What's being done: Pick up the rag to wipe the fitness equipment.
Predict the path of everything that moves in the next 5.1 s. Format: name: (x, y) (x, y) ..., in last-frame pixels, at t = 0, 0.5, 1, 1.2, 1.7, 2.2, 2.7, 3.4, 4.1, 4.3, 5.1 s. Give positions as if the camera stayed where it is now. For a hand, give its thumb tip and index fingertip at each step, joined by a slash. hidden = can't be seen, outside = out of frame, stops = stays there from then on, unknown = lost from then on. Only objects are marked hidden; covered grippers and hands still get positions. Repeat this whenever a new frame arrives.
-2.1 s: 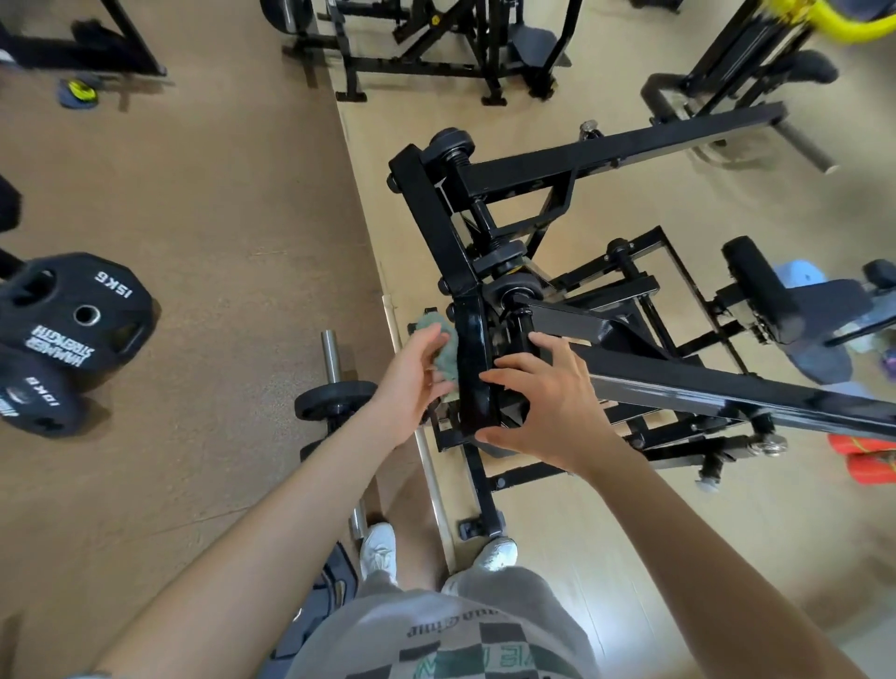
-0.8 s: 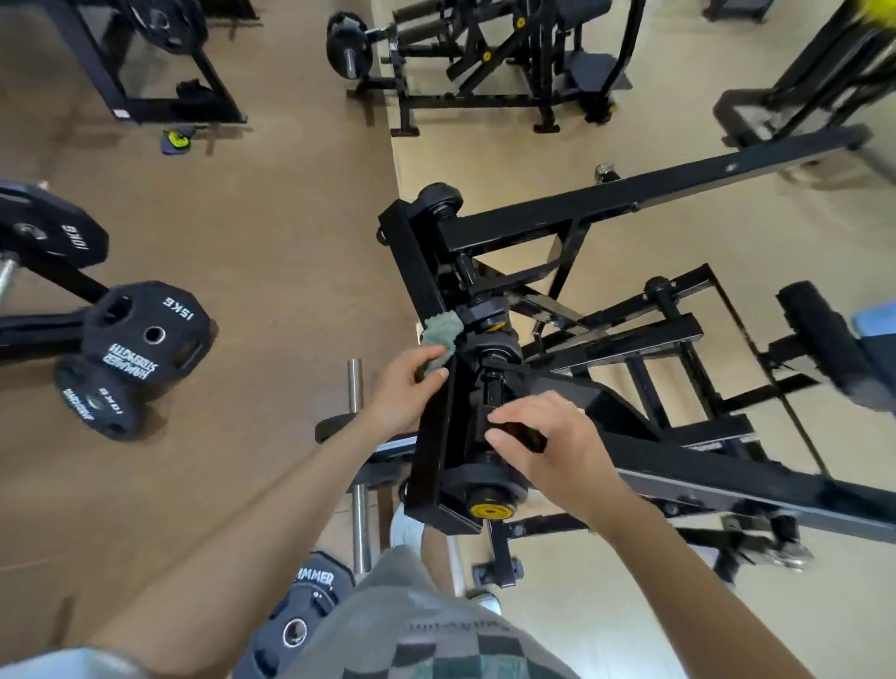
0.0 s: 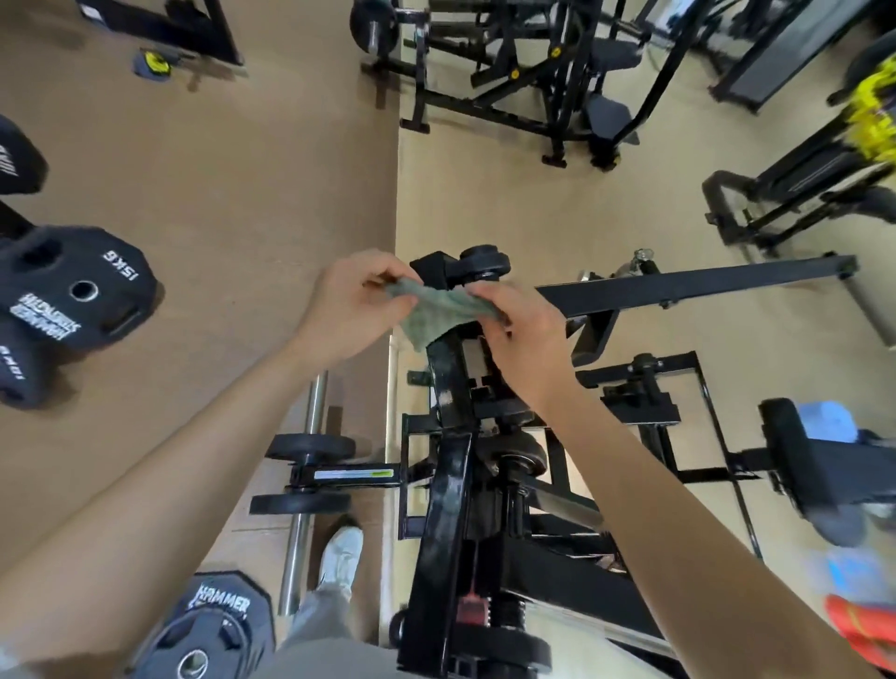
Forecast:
green cleaning rag: (440, 311) (439, 324) (452, 411) (448, 402) (433, 364) (413, 361) (416, 380) (419, 378) (415, 371) (422, 309) (501, 324)
left hand: (414, 300)/(426, 283) (431, 324)/(431, 310) (449, 428)/(446, 414) (443, 410)/(437, 403) (414, 361)/(408, 363) (395, 369)/(389, 359) (410, 369)/(424, 367) (410, 344)/(432, 364) (414, 356)/(425, 365) (407, 303)/(427, 307) (491, 360)/(507, 355)
right hand: (495, 318)/(476, 292) (461, 350)/(452, 339) (474, 423)/(469, 419) (473, 414)/(469, 404) (466, 368)/(461, 360) (454, 436)/(458, 395) (462, 433)/(461, 410) (463, 431)/(462, 411) (465, 431)/(465, 415) (462, 432)/(464, 414) (493, 430)/(516, 388)

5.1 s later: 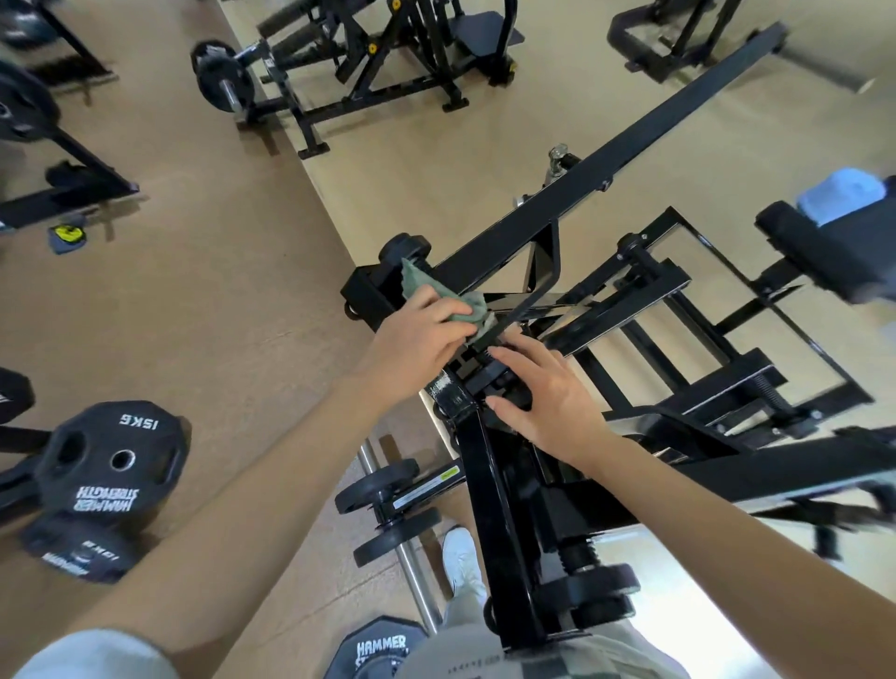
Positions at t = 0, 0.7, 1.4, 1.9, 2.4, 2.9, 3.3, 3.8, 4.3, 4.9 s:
green cleaning rag: (448, 301) (469, 329) (593, 266) (565, 271) (566, 267) (531, 328) (559, 224) (530, 298) (527, 297) (539, 277)
left hand: (457, 338)/(470, 324) (475, 326)/(478, 317) (488, 290)/(483, 254) (487, 282)/(478, 251) (484, 283)/(475, 252) (486, 283)/(478, 253) (485, 283)/(477, 254) (486, 289)/(478, 257) (483, 286)/(478, 257) (467, 288)/(462, 271)
right hand: (491, 399)/(493, 350) (506, 379)/(506, 336) (592, 262)/(599, 255) (562, 279)/(564, 267) (564, 266)/(562, 253) (525, 329)/(530, 325) (582, 239)/(563, 223) (549, 330)/(513, 293) (547, 332)/(514, 294) (548, 261)/(535, 257)

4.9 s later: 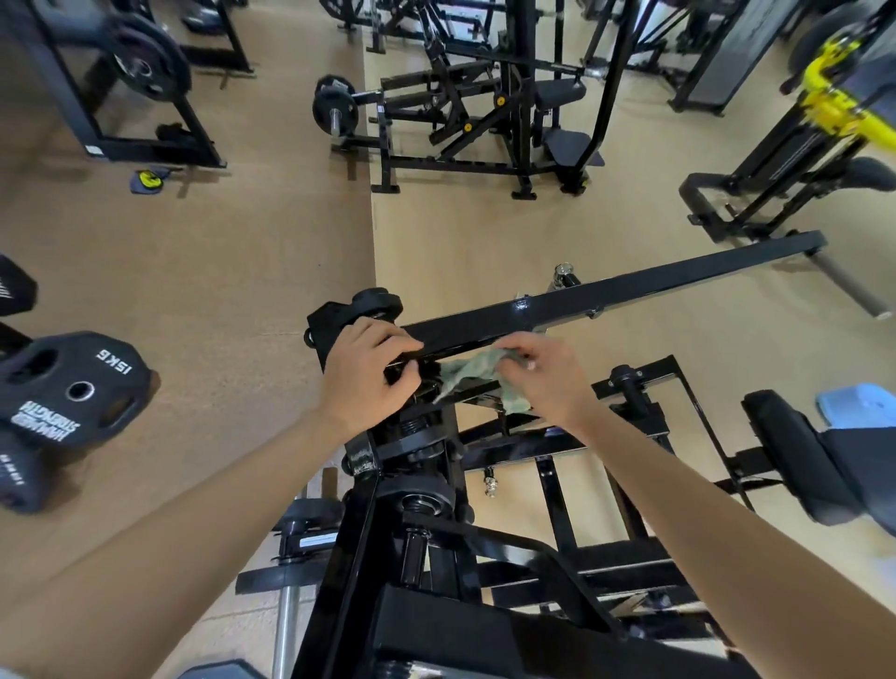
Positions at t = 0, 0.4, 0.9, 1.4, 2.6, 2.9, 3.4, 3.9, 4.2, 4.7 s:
green cleaning rag: (483, 374) (487, 362) (525, 459) (590, 519) (602, 546) (526, 471) (454, 421) (444, 483) (484, 501) (454, 555)
left hand: (413, 358)/(417, 341) (453, 342)/(454, 352) (497, 408)/(497, 425) (497, 599)/(488, 545) (514, 550)/(465, 526) (520, 546)/(459, 514) (517, 544)/(458, 517) (514, 546)/(461, 516) stops
right hand: (498, 362)/(484, 354) (495, 346)/(496, 331) (543, 467)/(550, 458) (596, 510)/(603, 503) (605, 538)/(594, 520) (522, 459)/(515, 447) (471, 444)/(454, 426) (472, 492)/(447, 481) (495, 504)/(477, 489) (491, 570)/(467, 558)

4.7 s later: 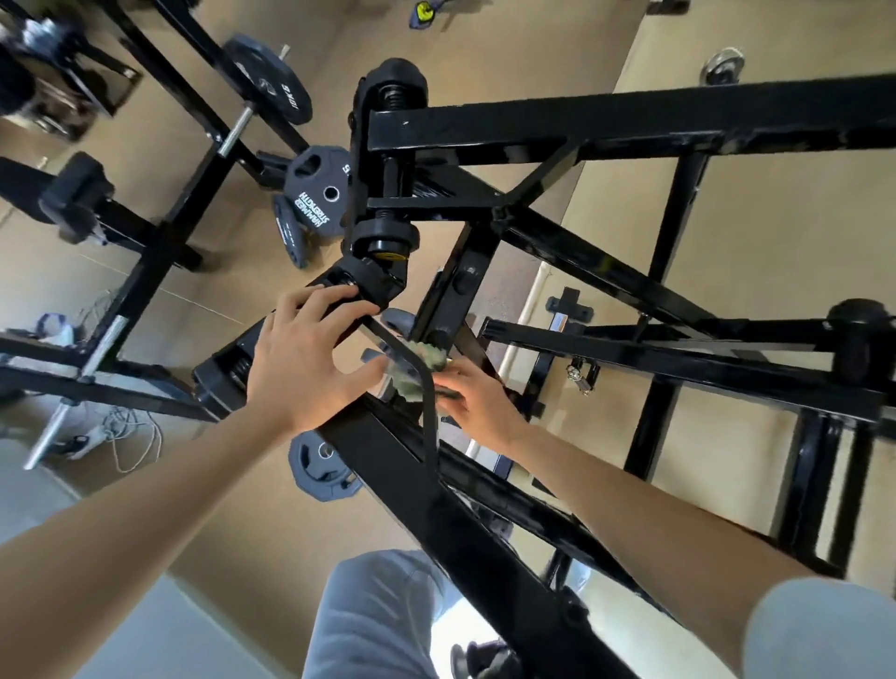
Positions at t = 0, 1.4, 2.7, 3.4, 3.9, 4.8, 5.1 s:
green cleaning rag: (414, 368) (480, 308) (463, 257) (473, 243) (446, 280) (453, 272) (478, 251)
right hand: (444, 400)/(428, 378) (493, 294)/(475, 297) (440, 305)/(433, 285) (434, 288)/(443, 277) (444, 356)/(423, 321) (453, 320)/(436, 290) (456, 297)/(450, 268)

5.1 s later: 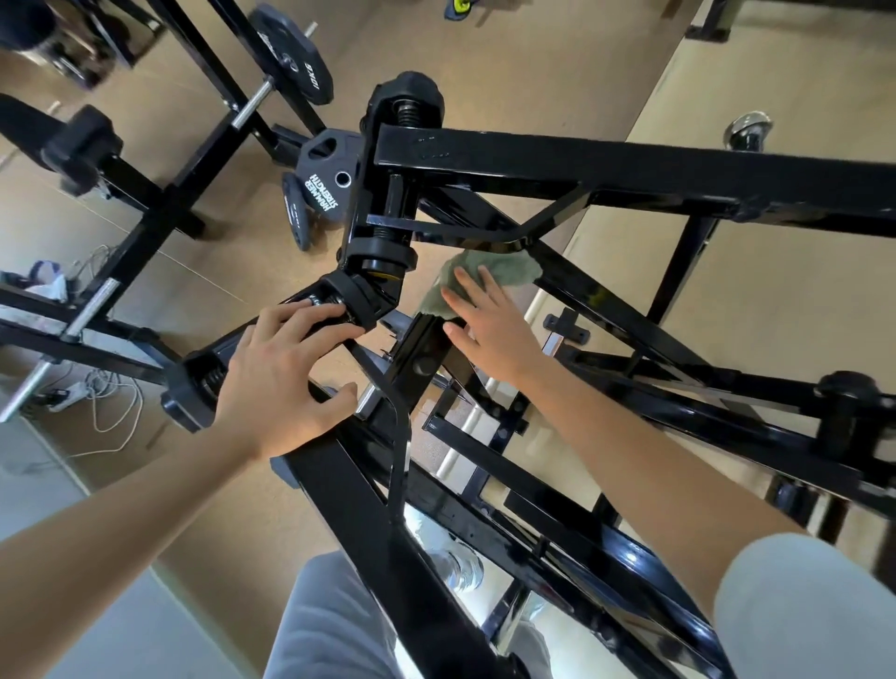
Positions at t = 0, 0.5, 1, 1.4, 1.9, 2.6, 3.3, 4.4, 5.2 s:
green cleaning rag: (476, 277) (461, 342) (418, 457) (473, 490) (505, 487) outside outside (344, 446) (322, 421)
left hand: (353, 382)/(360, 330) (351, 382)/(361, 330) (350, 380)/(360, 329) (349, 380)/(360, 328) (343, 369)/(346, 342) outside outside (323, 443)/(319, 446) (294, 419)/(295, 408)
right hand: (447, 322)/(446, 289) (459, 339)/(467, 313) (424, 474)/(414, 452) (482, 496)/(482, 494) (515, 474)/(502, 456) outside outside (327, 473)/(348, 453) (302, 449)/(315, 419)

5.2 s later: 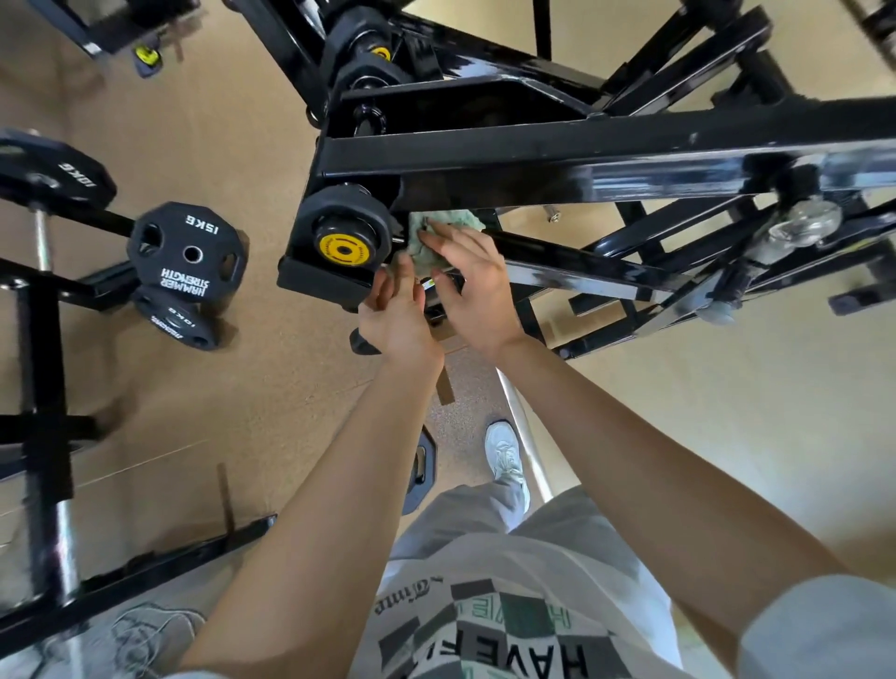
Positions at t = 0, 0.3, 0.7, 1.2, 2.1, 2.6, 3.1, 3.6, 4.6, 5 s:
green cleaning rag: (437, 237) (454, 239) (495, 243) (551, 262) (632, 277) (558, 272) (492, 275) (691, 380) (743, 272) (733, 272)
left hand: (413, 262)/(398, 273) (428, 260)/(417, 271) (470, 269)/(453, 281) (534, 282)/(518, 294) (615, 297)/(609, 297) (534, 285)/(523, 280) (467, 290)/(465, 288) (662, 370)/(659, 356) (708, 294)/(712, 304) (700, 294)/(702, 299)
right hand: (444, 276)/(431, 237) (465, 276)/(452, 234) (502, 274)/(503, 240) (558, 286)/(562, 252) (622, 300)/(638, 271) (550, 293)/(568, 264) (504, 291)/(508, 273) (705, 396)/(706, 389) (741, 289)/(733, 258) (738, 288)/(732, 253)

